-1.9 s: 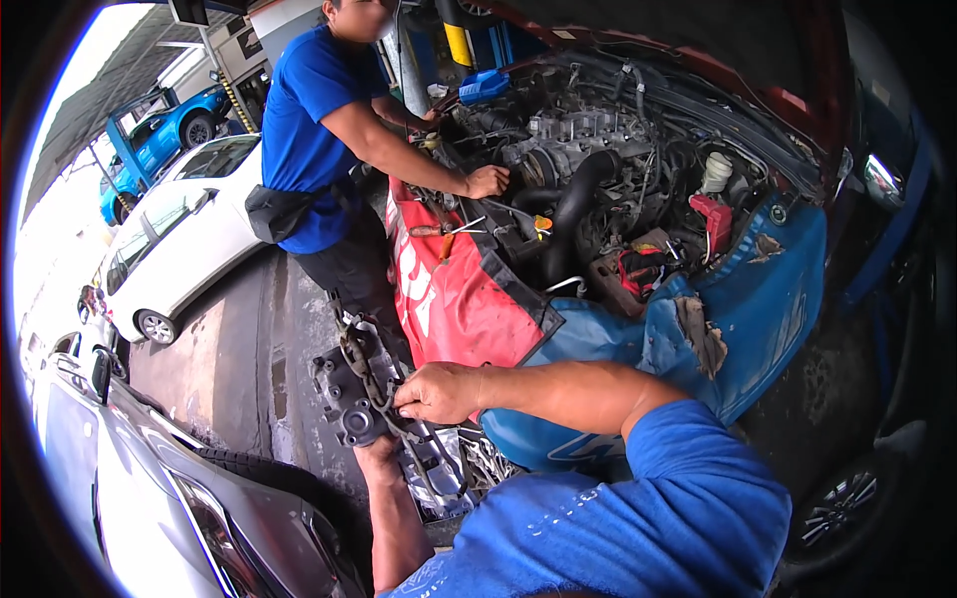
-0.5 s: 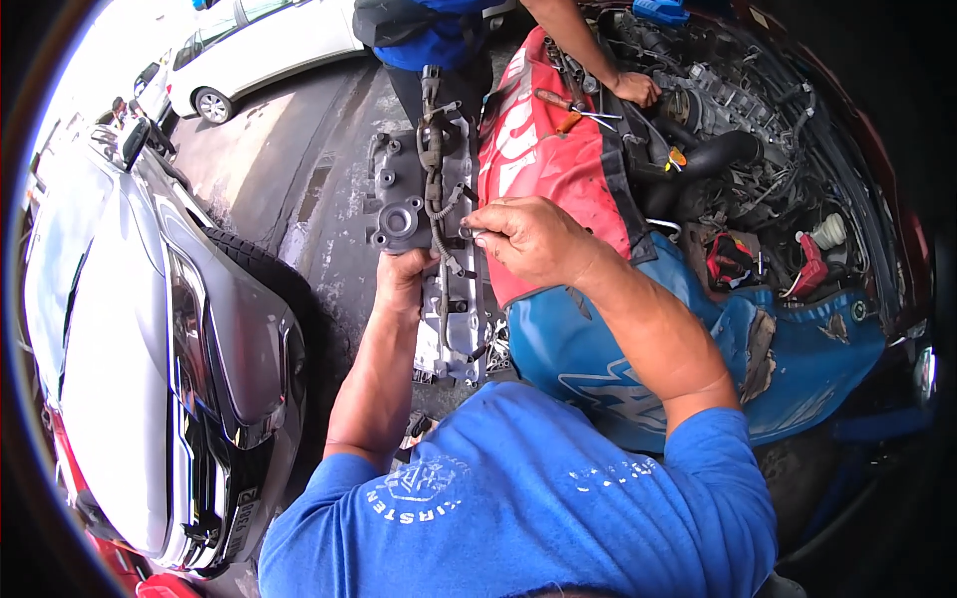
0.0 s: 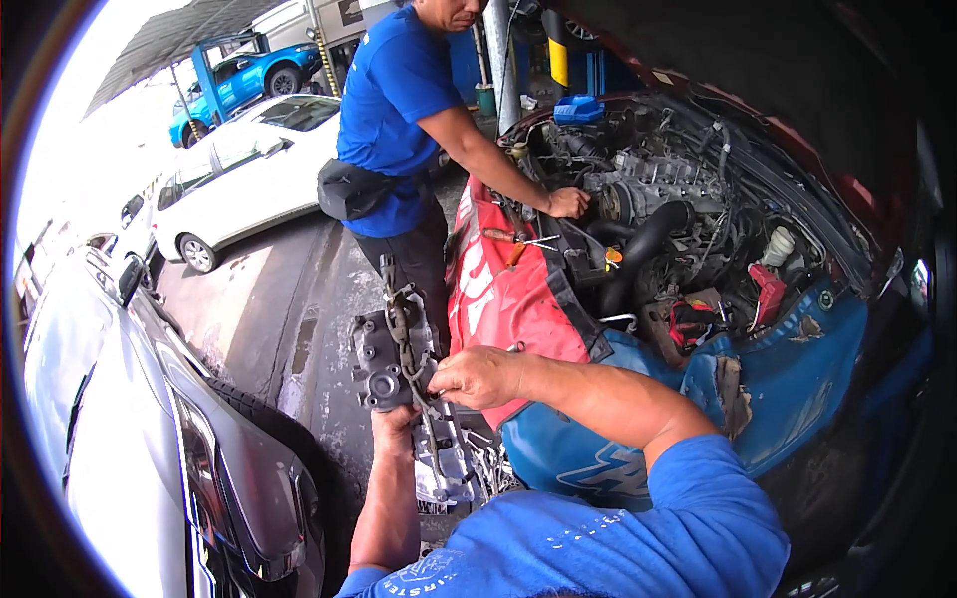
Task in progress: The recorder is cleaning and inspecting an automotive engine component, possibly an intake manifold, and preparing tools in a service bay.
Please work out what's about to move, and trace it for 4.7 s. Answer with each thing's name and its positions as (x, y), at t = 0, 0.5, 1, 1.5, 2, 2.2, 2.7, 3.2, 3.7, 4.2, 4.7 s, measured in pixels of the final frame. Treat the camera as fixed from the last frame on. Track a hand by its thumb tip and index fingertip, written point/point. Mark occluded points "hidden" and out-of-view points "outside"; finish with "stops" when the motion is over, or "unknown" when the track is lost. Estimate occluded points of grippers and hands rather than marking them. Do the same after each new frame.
metal intake manifold with wiring: (410, 374) (405, 374) (400, 369) (401, 373) (391, 381) (403, 373) (380, 370) (378, 384) (411, 377) (424, 376) (425, 378)
L-shaped socket wrench: (505, 350) (445, 387) (466, 418) (451, 422) hidden hidden hidden (468, 395) hidden hidden hidden
left hand: (418, 407)/(409, 377) (421, 404)/(411, 381) (408, 394)/(401, 371) (415, 401)/(405, 376) (408, 409)/(398, 383) (417, 404)/(400, 380) (397, 399)/(384, 375) (391, 408)/(381, 384) (422, 408)/(411, 386) (433, 418)/(423, 387) (410, 408)/(417, 392)
right hand: (445, 397)/(434, 392) (438, 396)/(436, 390) (464, 417)/(458, 413) (454, 433)/(446, 427) (447, 435)/(447, 429) (455, 434)/(466, 427) (436, 418)/(457, 427) (453, 408)/(470, 411) (435, 374)/(432, 385) (445, 377)/(420, 379) (447, 372)/(429, 388)

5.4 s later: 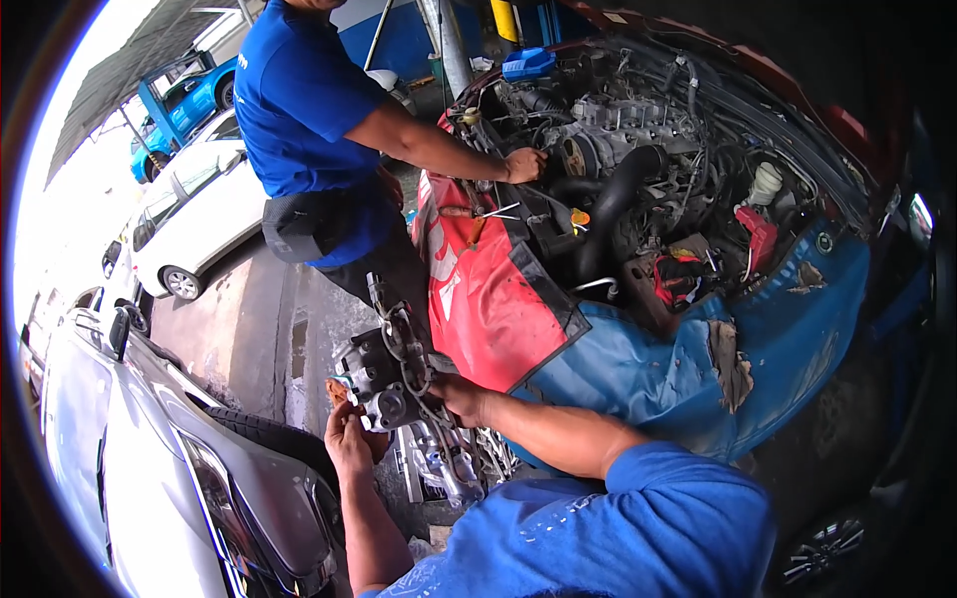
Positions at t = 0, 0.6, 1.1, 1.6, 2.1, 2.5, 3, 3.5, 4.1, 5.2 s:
metal intake manifold with wiring: (404, 389) (403, 395) (403, 392) (400, 399) (393, 399) (383, 401) (385, 403) (400, 399) stops
L-shaped socket wrench: hidden hidden hidden hidden (414, 385) (410, 393) (421, 395) (492, 377) (427, 369) (494, 314)
left hand: (354, 409)/(343, 393) (381, 423)/(389, 391) (380, 408)/(382, 391) (381, 411)/(382, 395) (370, 415)/(370, 405) (364, 417)/(356, 405) (369, 416)/(358, 405) (384, 413)/(372, 401) (376, 408)/(369, 395) (379, 409)/(367, 391)
right hand: (419, 376)/(403, 383) (411, 380)/(403, 381) (405, 383)/(406, 381) (408, 386)/(420, 382) (413, 389)/(422, 384) (415, 400)/(411, 386) (417, 402)/(420, 387) (427, 406)/(430, 399) (435, 375)/(424, 366) (416, 336)/(422, 331)

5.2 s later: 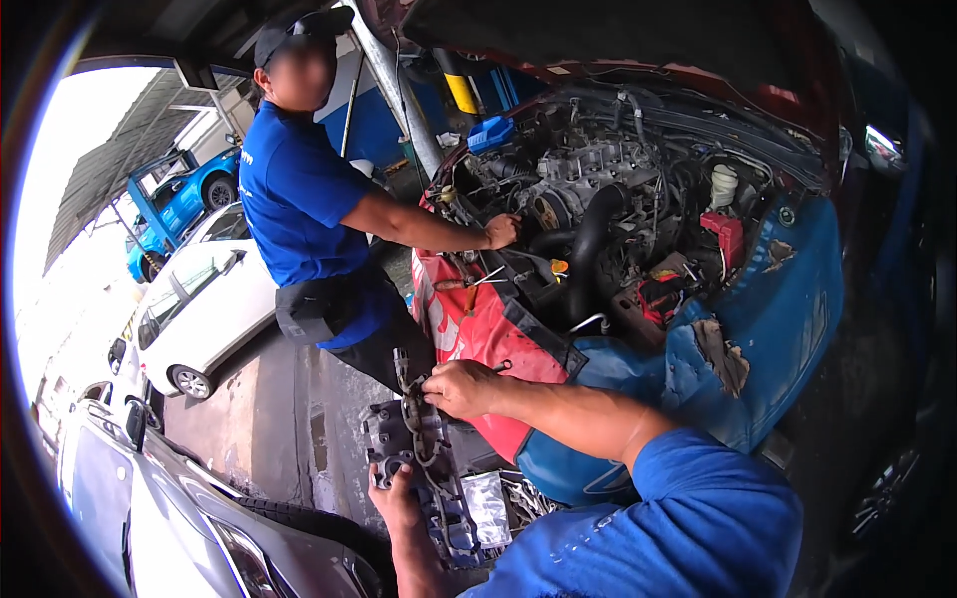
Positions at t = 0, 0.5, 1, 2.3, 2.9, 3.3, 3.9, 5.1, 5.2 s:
metal intake manifold with wiring: (420, 456) (424, 465) (423, 464) (413, 435) (382, 441) (379, 427) (373, 431) (404, 451) (406, 444)
left hand: (406, 469)/(392, 456) (408, 474)/(399, 464) (409, 471)/(398, 462) (394, 440)/(387, 432) (369, 443)/(355, 435) (369, 434)/(349, 424) (360, 445)/(345, 436) (384, 462)/(380, 454) (390, 455)/(385, 448)
right hand: (429, 399)/(433, 395) (434, 405)/(439, 398) (436, 405)/(435, 399) (425, 354)/(444, 365) (416, 449)/(419, 445) (413, 447)/(426, 444) (408, 454)/(420, 459) (432, 456)/(433, 456) (434, 443)/(436, 449)

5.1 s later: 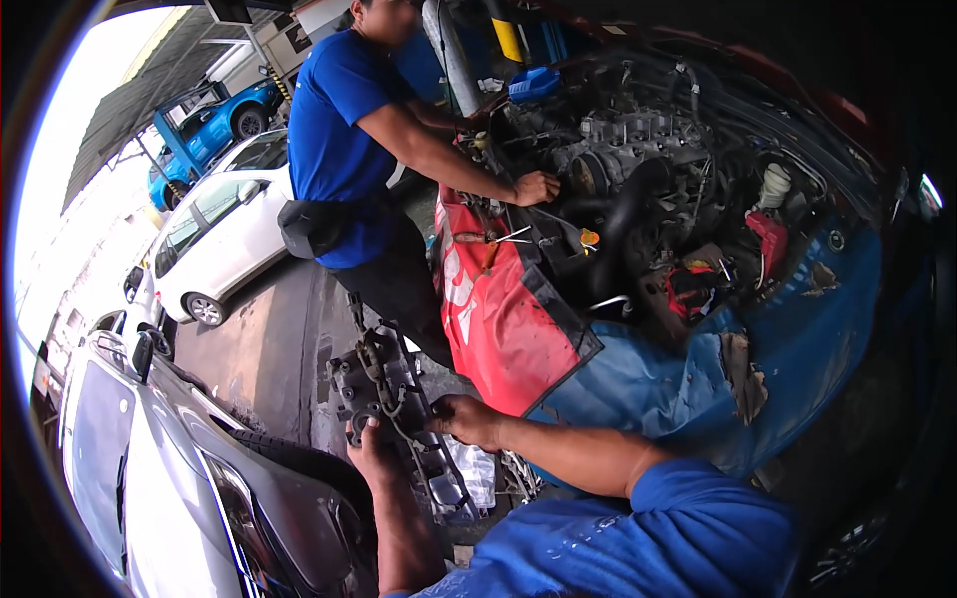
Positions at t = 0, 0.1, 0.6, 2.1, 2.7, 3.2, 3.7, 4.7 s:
metal intake manifold with wiring: (393, 411) (396, 405) (428, 395) (392, 420) (424, 448) (422, 483) (400, 488) (439, 535)
L-shaped socket wrench: hidden hidden hidden hidden hidden (482, 427) (482, 444) (577, 455)
green and orange rag: hidden hidden (374, 391) (324, 401) (354, 451) (375, 481) (354, 492) hidden
left hand: (371, 421)/(368, 411) (377, 415)/(375, 405) (423, 413)/(400, 407) (340, 430)/(354, 416) (400, 471)/(402, 455) (408, 498)/(394, 475) (383, 509)/(377, 494) (422, 548)/(416, 534)
right hand: (420, 421)/(423, 419) (425, 407)/(427, 412) (435, 401)/(425, 401) (422, 435)/(420, 404) (441, 453)/(431, 425) (474, 414)/(471, 418) (467, 468)/(466, 470) (591, 441)/(553, 432)

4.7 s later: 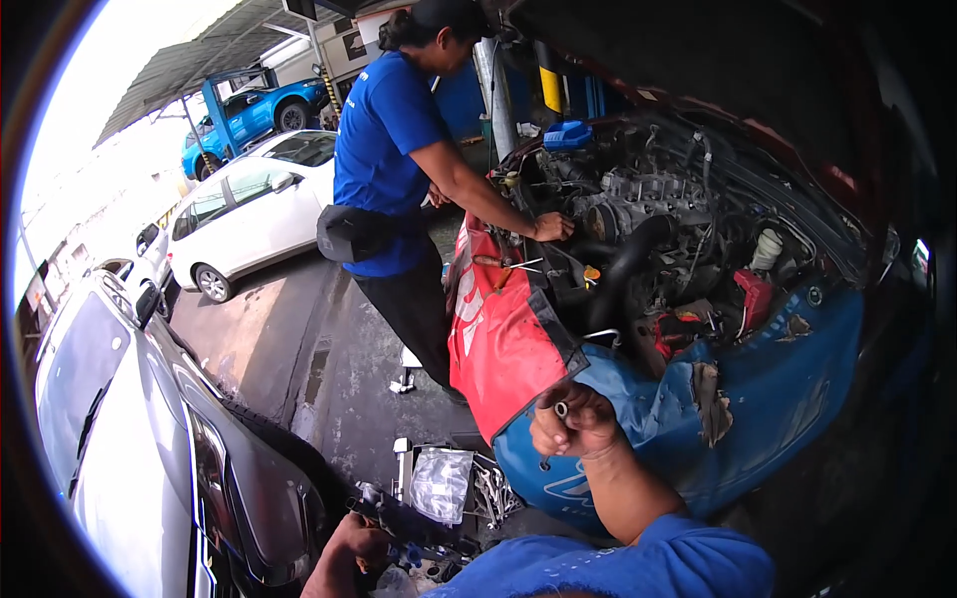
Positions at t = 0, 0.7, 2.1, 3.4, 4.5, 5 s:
metal intake manifold with wiring: (407, 526) (418, 568) outside hidden hidden hidden
L-shaped socket wrench: (555, 431) (487, 514) (428, 578) hidden hidden hidden
left hand: (388, 535)/(385, 521) (396, 561)/(395, 562) outside unknown
right hand: (568, 421)/(537, 406) (479, 518)/(465, 513) (425, 585)/(414, 581) unknown

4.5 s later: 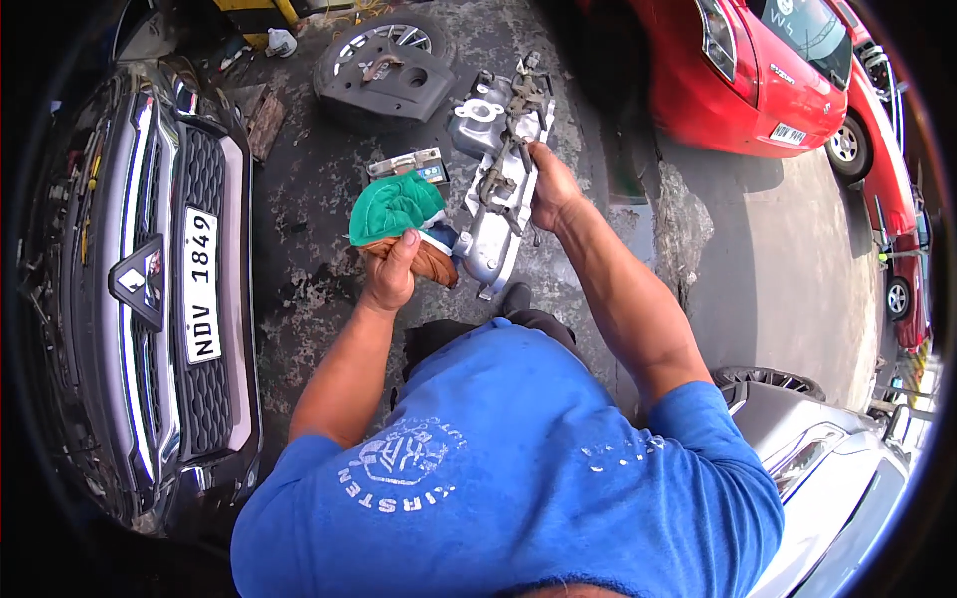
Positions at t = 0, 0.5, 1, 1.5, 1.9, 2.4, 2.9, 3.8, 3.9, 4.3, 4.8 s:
metal intake manifold with wiring: (504, 167) (499, 39) outside outside outside outside outside (206, 84) stops
L-shaped socket wrench: hidden hidden hidden hidden hidden outside outside (228, 74) (222, 80) stops
green and orange rag: (401, 227) (473, 74) outside outside outside outside outside (214, 76) stops
left hand: (410, 229)/(421, 201) (493, 65)/(486, 57) outside outside outside outside outside (220, 66)/(211, 82) stops
right hand: (525, 141)/(508, 156) (512, 42)/(506, 56) outside outside outside outside outside (229, 71)/(234, 70) (223, 77)/(228, 76) (221, 83)/(225, 86) (221, 85)/(226, 88)

